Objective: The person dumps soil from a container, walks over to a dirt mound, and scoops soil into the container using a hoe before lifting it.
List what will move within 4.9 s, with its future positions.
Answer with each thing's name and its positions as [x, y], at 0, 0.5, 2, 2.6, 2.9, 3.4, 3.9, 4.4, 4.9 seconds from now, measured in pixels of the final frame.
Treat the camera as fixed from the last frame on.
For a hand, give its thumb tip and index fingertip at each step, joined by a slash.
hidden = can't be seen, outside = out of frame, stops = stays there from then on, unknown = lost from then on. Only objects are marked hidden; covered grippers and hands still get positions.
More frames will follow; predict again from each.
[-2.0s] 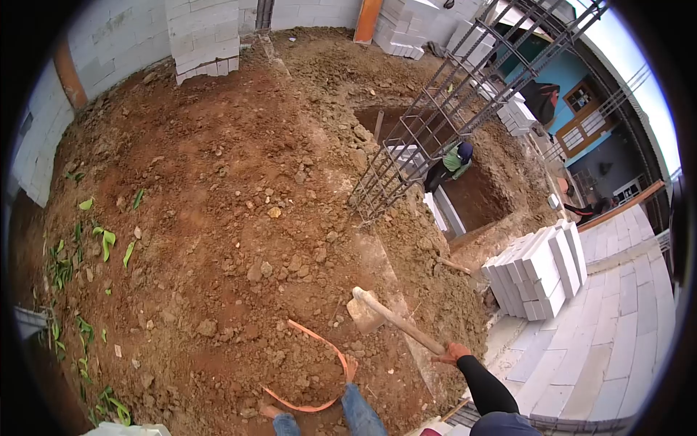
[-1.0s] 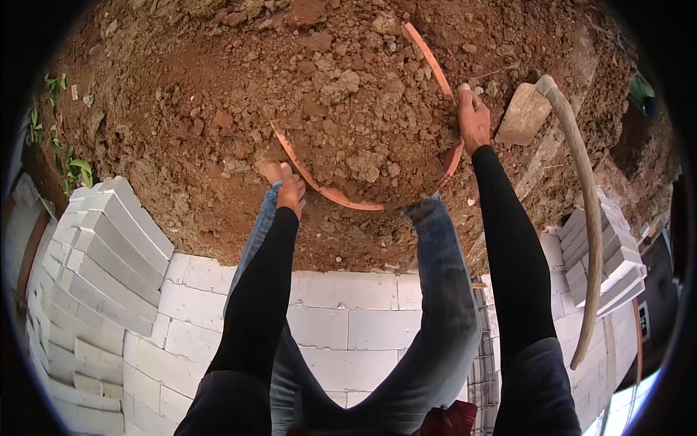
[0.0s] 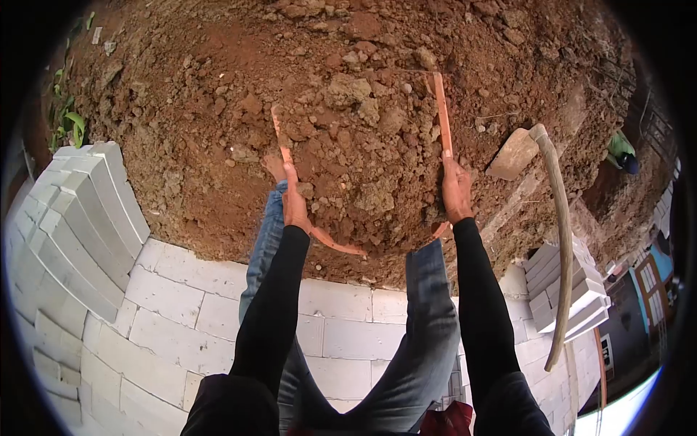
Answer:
orange plastic scoop basket: [365, 163] [155, 409] hidden hidden hidden hidden hidden hidden hidden
left hand: [289, 166]/[291, 173] [91, 394]/[127, 347] unknown
right hand: [446, 152]/[449, 178] outside unknown

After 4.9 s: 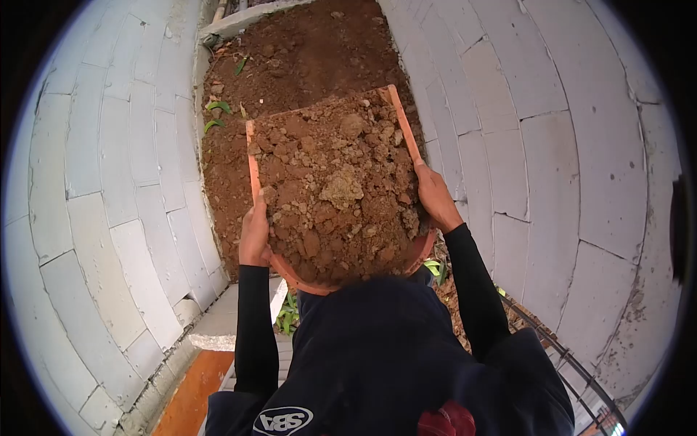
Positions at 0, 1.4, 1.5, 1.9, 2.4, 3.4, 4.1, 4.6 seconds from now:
orange plastic scoop basket: [338, 191] outside outside outside outside [335, 17] [264, 22] [254, 22]
left hand: [260, 192]/[276, 206] outside outside outside outside outside outside outside
right hand: [418, 160]/[420, 184] outside outside outside outside [344, 7]/[331, 27] [259, 19]/[248, 29] [255, 25]/[244, 30]

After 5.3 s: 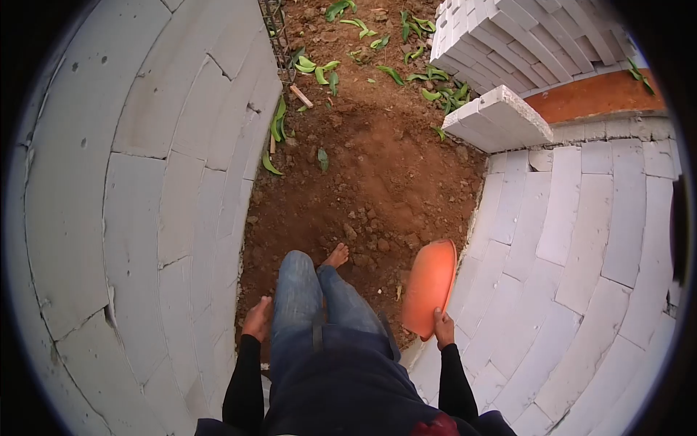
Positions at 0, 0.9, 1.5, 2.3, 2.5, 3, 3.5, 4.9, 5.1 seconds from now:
orange plastic scoop basket: [430, 288] [436, 246] [469, 105] [438, 8] outside outside outside outside outside
left hand: [266, 299]/[272, 302] [325, 59]/[322, 71] [314, 37]/[310, 41] outside outside outside outside outside outside
right hand: [437, 310]/[432, 312] [435, 268]/[437, 268] [481, 105]/[486, 124] [443, 6]/[448, 15] outside outside outside outside outside

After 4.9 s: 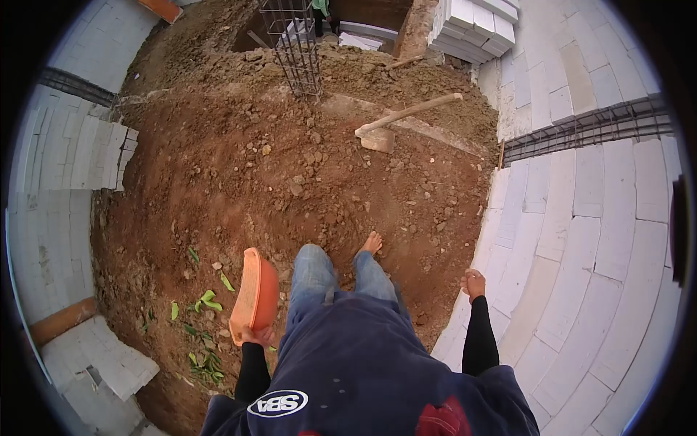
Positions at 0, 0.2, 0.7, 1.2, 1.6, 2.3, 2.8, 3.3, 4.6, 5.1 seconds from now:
orange plastic scoop basket: [255, 296] [274, 306] [283, 291] [363, 317] [416, 330] [364, 259] [395, 290] [411, 307] [389, 290] [389, 290]
wooden-handled hoe: [401, 114] [401, 114] [401, 114] [407, 128] [400, 136] [372, 149] [373, 162] [381, 184] [400, 260] [338, 375]
left hand: [246, 324]/[262, 323] [267, 332]/[285, 329] [283, 322]/[300, 311] [389, 333]/[397, 323] [444, 345]/[446, 330] [394, 275]/[396, 270] [424, 299]/[425, 296] [441, 316]/[441, 315] [415, 310]/[422, 298] [346, 378]/[346, 379]
right hand: [467, 272]/[464, 272] [451, 237]/[449, 237] [444, 179]/[446, 181] [455, 109]/[468, 106] [449, 138]/[454, 134] [390, 140]/[396, 138] [387, 156]/[388, 148] [410, 184]/[407, 174] [480, 252]/[469, 236] [416, 345]/[405, 343]

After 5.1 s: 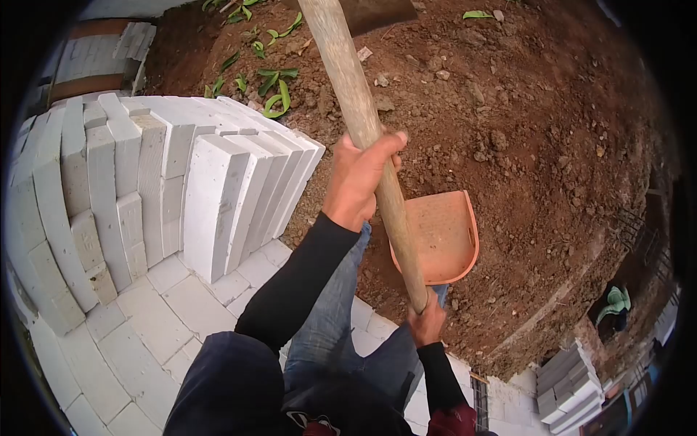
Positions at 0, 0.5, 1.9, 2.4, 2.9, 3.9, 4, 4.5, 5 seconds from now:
wooden-handled hoe: [365, 125] hidden [404, 157] [372, 123] [335, 90] [268, 44] [276, 43] [335, 141] [412, 258]
left hand: [408, 152]/[398, 149] [382, 50]/[362, 45] [433, 192]/[419, 189] [417, 161]/[412, 166] [260, 1]/[244, 9] [283, 29]/[269, 34] [282, 20]/[268, 24] [346, 143]/[341, 143] [435, 285]/[427, 283]
right hand: [421, 306]/[435, 289] [369, 103]/[377, 95] [415, 262]/[420, 261] [422, 286]/[436, 272] [269, 49]/[287, 39] [311, 135]/[320, 122] [304, 109]/[312, 102] [351, 227]/[362, 221] [429, 370]/[440, 362]

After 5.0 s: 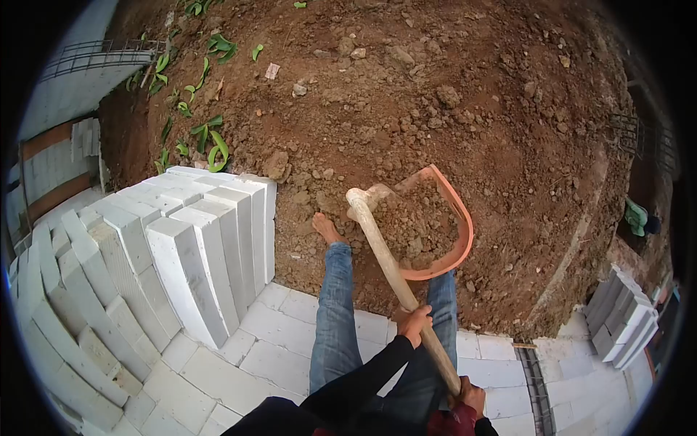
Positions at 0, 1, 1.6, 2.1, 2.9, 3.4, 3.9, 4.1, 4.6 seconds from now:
wooden-handled hoe: [394, 278] [372, 147] [293, 217] [320, 230] [401, 236] [381, 1] outside outside [408, 65]
left hand: [428, 300]/[420, 299] [388, 159]/[381, 163] [333, 237]/[330, 239] [333, 231]/[330, 235] [440, 277]/[435, 278] outside [466, 1]/outside unknown
right hand: [448, 390]/[459, 378] [391, 279]/[403, 271] [400, 333]/[405, 319] [378, 297]/[382, 293] [462, 359]/[469, 350] [386, 106]/[394, 93] [399, 146]/[407, 131] [458, 36]/[463, 31] [349, 166]/[346, 167]

